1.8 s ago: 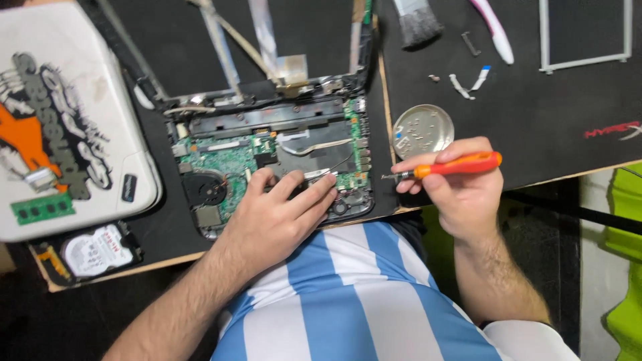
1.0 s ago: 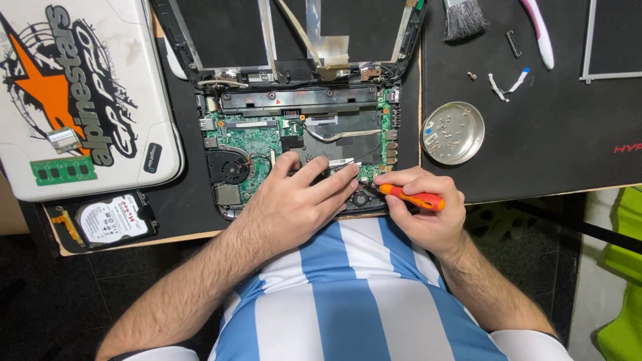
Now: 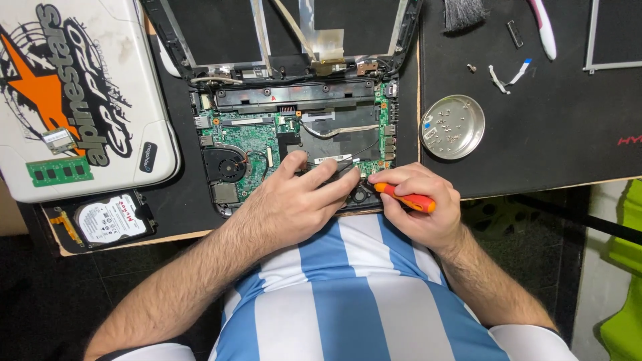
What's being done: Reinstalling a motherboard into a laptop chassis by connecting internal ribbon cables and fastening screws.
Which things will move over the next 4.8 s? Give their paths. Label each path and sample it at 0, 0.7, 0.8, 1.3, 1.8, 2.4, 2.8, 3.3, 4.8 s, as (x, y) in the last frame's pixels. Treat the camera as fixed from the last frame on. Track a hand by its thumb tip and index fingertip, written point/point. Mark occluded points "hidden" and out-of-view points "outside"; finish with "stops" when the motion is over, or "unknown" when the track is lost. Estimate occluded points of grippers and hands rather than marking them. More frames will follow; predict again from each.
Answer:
orange and red screwdriver: (400, 195) (404, 192) (403, 191) (402, 193) (399, 193) (398, 190) (392, 180) (375, 182) hidden
left hand: (347, 194)/(348, 183) (341, 194)/(342, 193) (344, 194)/(349, 189) (341, 202)/(350, 187) (338, 197)/(349, 183) (342, 205)/(357, 188) stops
right hand: (380, 193)/(399, 189) (386, 191)/(407, 185) (386, 191)/(406, 185) (380, 190)/(400, 185) (378, 188)/(395, 189) (379, 187)/(393, 186) (375, 181)/(391, 165) (363, 183)/(358, 178) (367, 185)/(378, 186)

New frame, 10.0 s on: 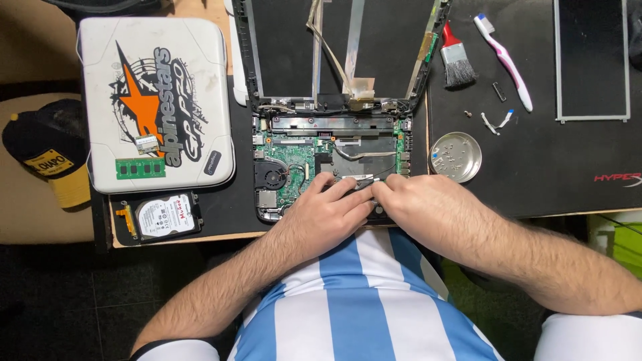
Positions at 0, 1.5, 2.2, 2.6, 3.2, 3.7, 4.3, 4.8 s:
orange and red screwdriver: hidden (438, 202) (470, 197) (487, 196) (482, 196) stops
left hand: (365, 214)/(369, 203) (371, 214)/(370, 198) (387, 213)/(380, 186) (379, 189)/(377, 179) (376, 182)/(376, 181) (377, 180)/(374, 182) (372, 178)/(371, 179) (381, 180)/(379, 182)
right hand: (399, 197)/(395, 199) (429, 193)/(437, 195) (464, 192)/(463, 193) (487, 190)/(483, 194) (479, 189)/(478, 192) (476, 188)/(475, 191) stops

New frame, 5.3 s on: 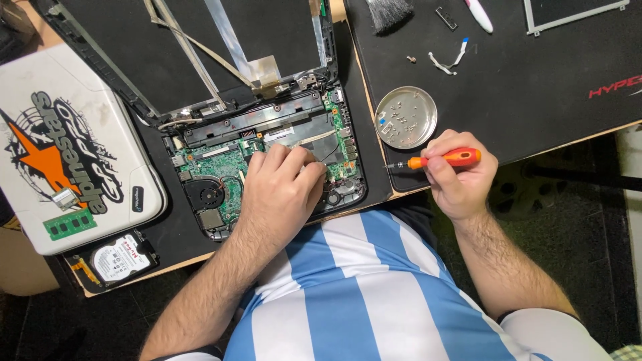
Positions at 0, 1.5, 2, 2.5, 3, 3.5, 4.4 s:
orange and red screwdriver: (436, 160) (439, 114) (365, 72) (355, 76) (343, 88) hidden hidden
left hand: (316, 171)/(316, 172) (326, 167)/(321, 155) (336, 175)/(321, 137) (341, 174)/(322, 137) (344, 166)/(325, 124) (345, 170)/(328, 125) (226, 212)/(224, 210)
right hand: (428, 155)/(429, 157) (439, 104)/(438, 107) (344, 73)/(348, 70) (339, 78)/(342, 76) (328, 93)/(324, 89) (335, 95)/(334, 92) (335, 94)/(334, 89)

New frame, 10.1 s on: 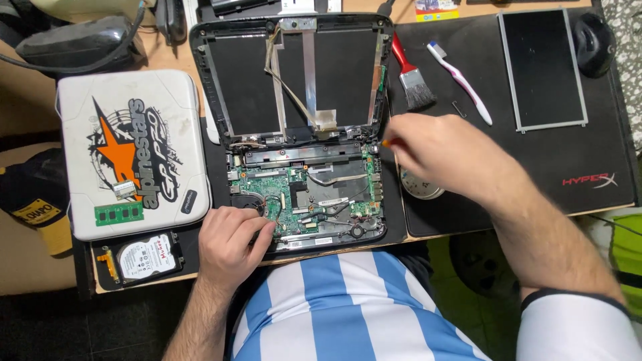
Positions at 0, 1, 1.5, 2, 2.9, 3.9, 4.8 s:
orange and red screwdriver: (387, 143) (475, 177) (472, 176) (492, 176) (414, 212) stops
left hand: (272, 219)/(267, 224) (233, 239)/(228, 217) (239, 237)/(230, 216) (339, 218)/(338, 217) (355, 198)/(357, 206) (357, 202)/(356, 212) (354, 213)/(357, 215)
right hand: (399, 148)/(392, 140) (473, 173)/(478, 174) (470, 175)/(475, 173) (494, 174)/(494, 169) (406, 213)/(427, 202) (401, 212)/(421, 202) (402, 213)/(418, 198)

